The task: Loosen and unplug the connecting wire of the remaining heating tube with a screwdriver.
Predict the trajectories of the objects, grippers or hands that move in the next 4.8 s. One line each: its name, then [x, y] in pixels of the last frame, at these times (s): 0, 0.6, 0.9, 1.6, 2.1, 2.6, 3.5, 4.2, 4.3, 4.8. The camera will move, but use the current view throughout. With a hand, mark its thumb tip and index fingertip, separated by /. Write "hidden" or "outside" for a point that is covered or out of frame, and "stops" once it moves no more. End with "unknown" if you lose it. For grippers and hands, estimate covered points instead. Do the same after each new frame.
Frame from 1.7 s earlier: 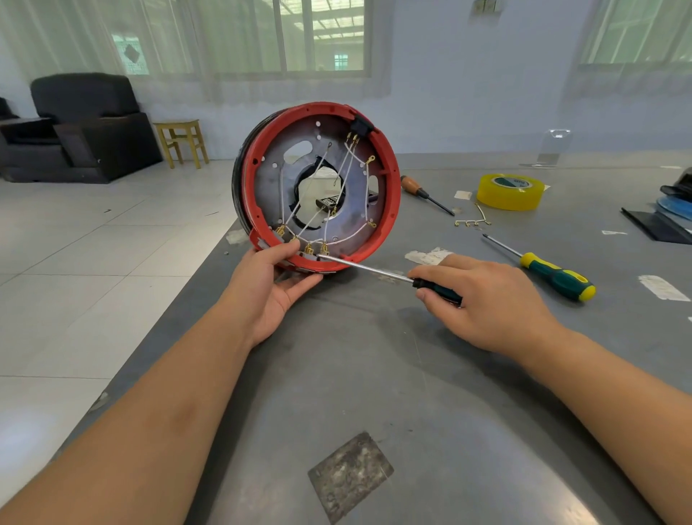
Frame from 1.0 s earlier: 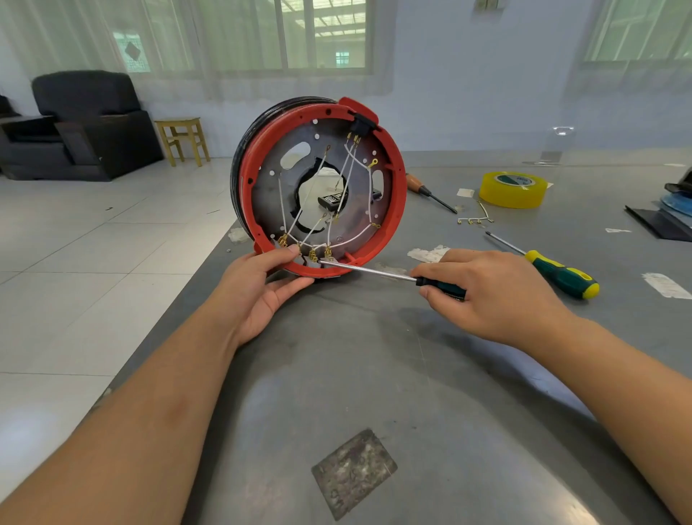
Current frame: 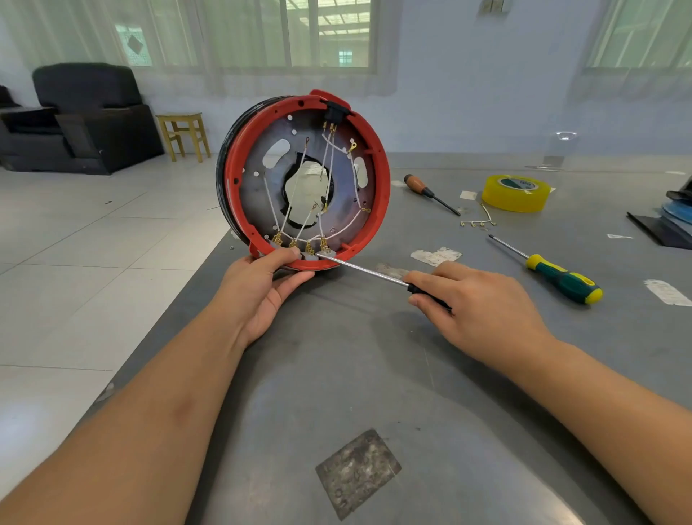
red and black round cooker base: [304, 182] [295, 181] [297, 182] [309, 184] [350, 189] [367, 188] [347, 189] [362, 213] [359, 214] [348, 257]
teal and black handled screwdriver: [414, 288] [394, 292] [407, 287] [489, 271] [486, 270] [496, 277] stops
short white connecting wire: [320, 225] hidden hidden hidden hidden hidden [400, 229] [385, 223] [386, 223] [381, 235]
short white connecting wire: [305, 223] [298, 220] [300, 221] [309, 219] [344, 227] [355, 232] [343, 217] [350, 226] [348, 229] [345, 252]
left hand: [297, 255]/[294, 252] [294, 252]/[292, 252] [295, 251]/[292, 252] [301, 250]/[297, 249] [334, 258]/[330, 255] [342, 258]/[313, 241] [327, 234]/[308, 246] [327, 223]/[312, 257] [322, 227]/[284, 236] [313, 245]/[269, 238]
right hand: [414, 293]/[402, 277] [394, 297]/[390, 286] [406, 293]/[397, 277] [497, 275]/[498, 270] [461, 266]/[468, 250] [354, 254]/[348, 254] [415, 241]/[418, 243] [402, 245]/[402, 248] [401, 245]/[401, 247] [394, 250]/[393, 256]

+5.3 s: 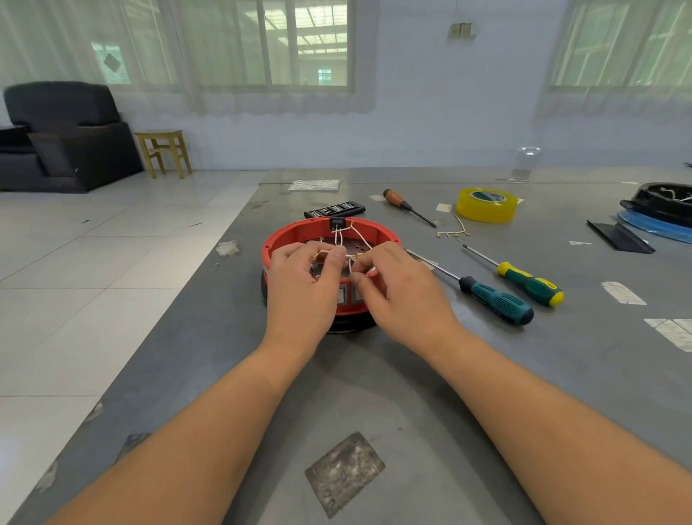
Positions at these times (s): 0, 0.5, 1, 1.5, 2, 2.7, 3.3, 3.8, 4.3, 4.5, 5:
red and black round cooker base: [331, 273] [330, 273] [329, 273] [329, 273] [328, 272] [330, 272] [322, 255] stops
short white connecting wire: [350, 257] [351, 259] [359, 253] [356, 252] [352, 251] [370, 250] [444, 207] [444, 222] [443, 220] [446, 216] [452, 224]
left hand: [337, 246]/[346, 251] [343, 245]/[344, 249] [351, 266]/[353, 271] [349, 258]/[350, 266] [348, 256]/[350, 262] [363, 271]/[360, 271] [357, 275]/[359, 258] [353, 274]/[356, 258] [353, 273]/[355, 257] [353, 272]/[355, 256] [347, 265]/[342, 244]
right hand: [356, 274]/[357, 272] [362, 257]/[358, 265] [370, 247]/[367, 251] [367, 251]/[364, 253] [364, 253]/[363, 254] [379, 253]/[377, 258] [457, 218]/[460, 226] [455, 222]/[457, 218] [452, 233]/[442, 232] [450, 232]/[446, 231] [400, 236]/[400, 239]

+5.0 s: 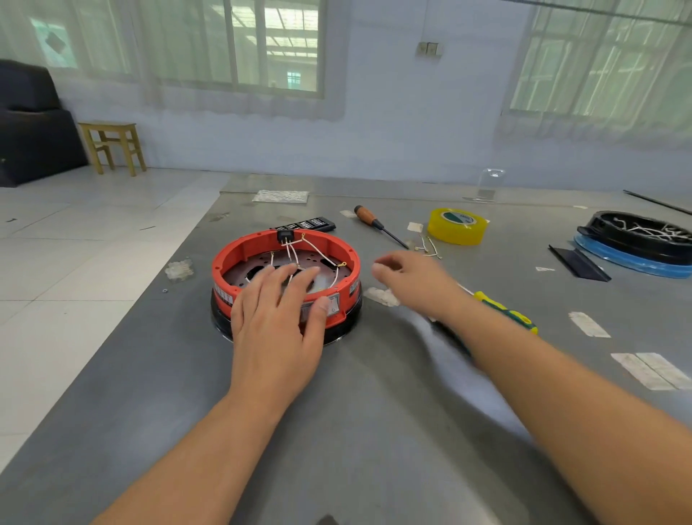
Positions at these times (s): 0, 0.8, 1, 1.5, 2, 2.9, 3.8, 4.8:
red and black round cooker base: [287, 284] [296, 277] [305, 251] [321, 228] [309, 232] [290, 231] [277, 227] [277, 233]
teal and black handled screwdriver: [438, 325] [438, 325] [438, 325] [438, 325] [438, 325] [438, 325] [419, 325] [420, 331]
short white connecting wire: hidden [298, 281] [309, 271] [319, 270] [312, 278] [302, 277] [295, 268] [285, 270]
left hand: [317, 301]/[312, 274] [258, 285]/[244, 284] [271, 289]/[242, 268] [292, 295]/[251, 258] [302, 312]/[284, 286] [295, 315]/[298, 307] [281, 296]/[232, 285] [272, 295]/[221, 279]
right hand: [374, 265]/[374, 266] [348, 278]/[350, 285] [357, 274]/[363, 258] [356, 291]/[382, 272] [351, 298]/[372, 272] [337, 310]/[336, 280] [418, 326]/[422, 322] [424, 329]/[402, 323]

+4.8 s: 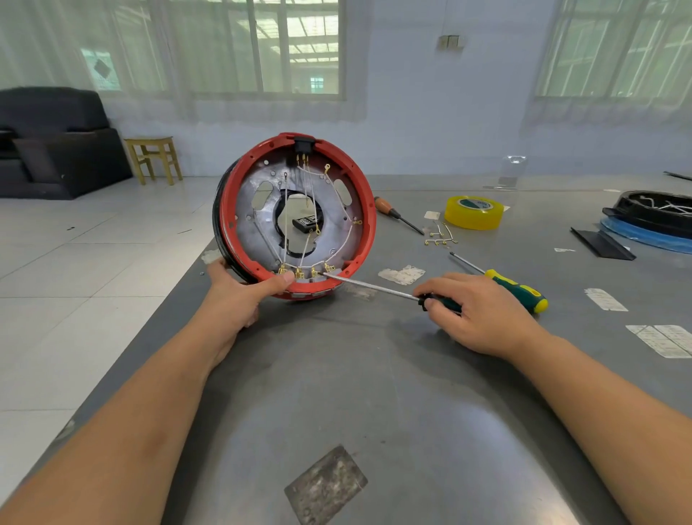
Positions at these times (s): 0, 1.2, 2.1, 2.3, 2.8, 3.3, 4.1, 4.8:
teal and black handled screwdriver: [426, 300] [420, 296] [411, 290] [409, 294] [409, 299] [460, 272] [455, 291] [455, 291]
short white connecting wire: [304, 250] [315, 259] [299, 253] [297, 254] [297, 255] [296, 252] [302, 254] [306, 252]
left hand: [292, 270]/[249, 260] [280, 277]/[261, 260] [280, 272]/[255, 264] [277, 272]/[253, 267] [276, 273]/[255, 263] [276, 271]/[253, 265] [283, 276]/[258, 264] [289, 280]/[262, 265]
right hand: [429, 297]/[411, 295] [427, 292]/[403, 290] [419, 290]/[396, 282] [416, 298]/[398, 285] [414, 300]/[395, 290] [460, 274]/[461, 262] [364, 274]/[361, 271] [307, 261]/[304, 263]

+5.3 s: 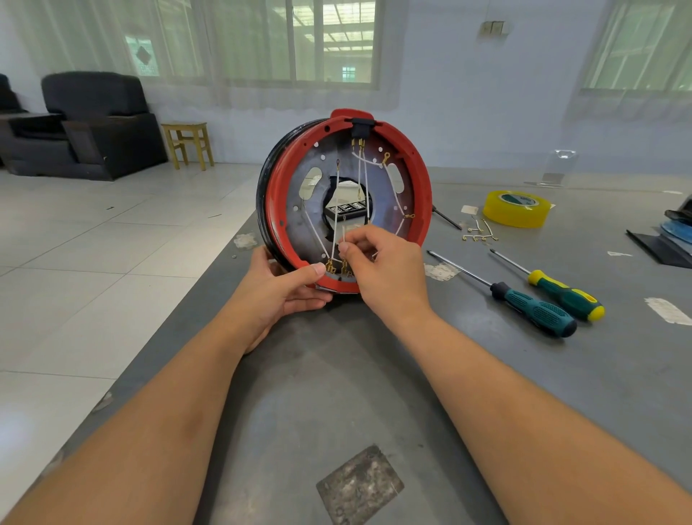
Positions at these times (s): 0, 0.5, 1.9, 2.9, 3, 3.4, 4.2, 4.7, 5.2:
red and black round cooker base: [345, 201] [335, 201] [330, 199] [329, 199] [328, 199] [329, 199] [336, 203] [375, 198] [354, 204]
short white connecting wire: [344, 236] [392, 240] [449, 227] [471, 221] [471, 220] [473, 229] stops
left hand: [327, 268]/[299, 248] [319, 260]/[294, 250] [318, 247]/[294, 243] [323, 245]/[296, 242] [324, 245]/[295, 242] [317, 245]/[294, 243] [322, 259]/[320, 255] [345, 255]/[344, 259] [328, 267]/[310, 258]
right hand: [346, 241]/[343, 244] [386, 247]/[395, 223] [453, 230]/[459, 228] [458, 246]/[453, 245] [457, 244]/[453, 242] [461, 240]/[456, 229] [405, 257]/[421, 257] [428, 244]/[418, 245] [429, 265]/[426, 250]

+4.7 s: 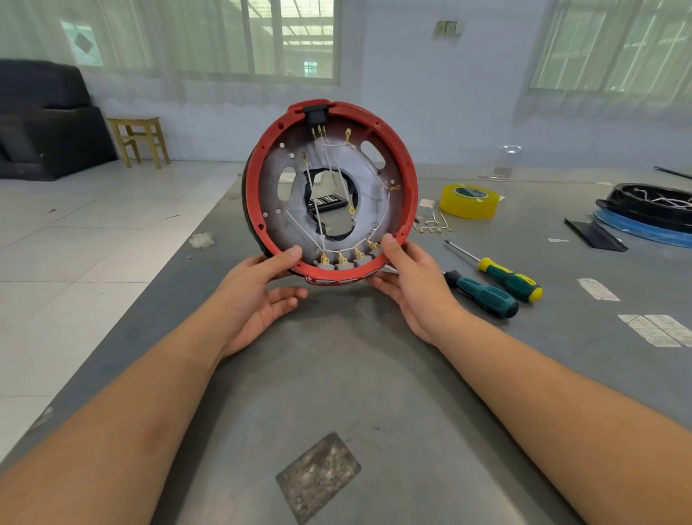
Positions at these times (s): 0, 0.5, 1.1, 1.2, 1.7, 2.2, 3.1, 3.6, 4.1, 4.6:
red and black round cooker base: [330, 193] [310, 199] [301, 197] [300, 196] [284, 190] [300, 192] [319, 197] [316, 196] [306, 192] [306, 191]
teal and black handled screwdriver: [453, 279] [453, 279] [445, 279] [444, 279] [457, 267] [424, 283] [421, 285] stops
left hand: [302, 250]/[303, 255] [286, 263]/[269, 255] [285, 251]/[260, 243] [283, 249]/[259, 242] [278, 245]/[251, 242] [286, 247]/[253, 236] [297, 260]/[265, 232] [294, 258]/[265, 237] [289, 255]/[261, 237] [288, 255]/[260, 236]
right hand: [384, 236]/[375, 238] [385, 256]/[383, 243] [452, 282]/[443, 272] [447, 281]/[440, 274] [447, 269]/[454, 264] [417, 289]/[417, 277] [418, 290]/[407, 278] [422, 290]/[412, 276] [419, 288]/[410, 274] [414, 291]/[408, 277]

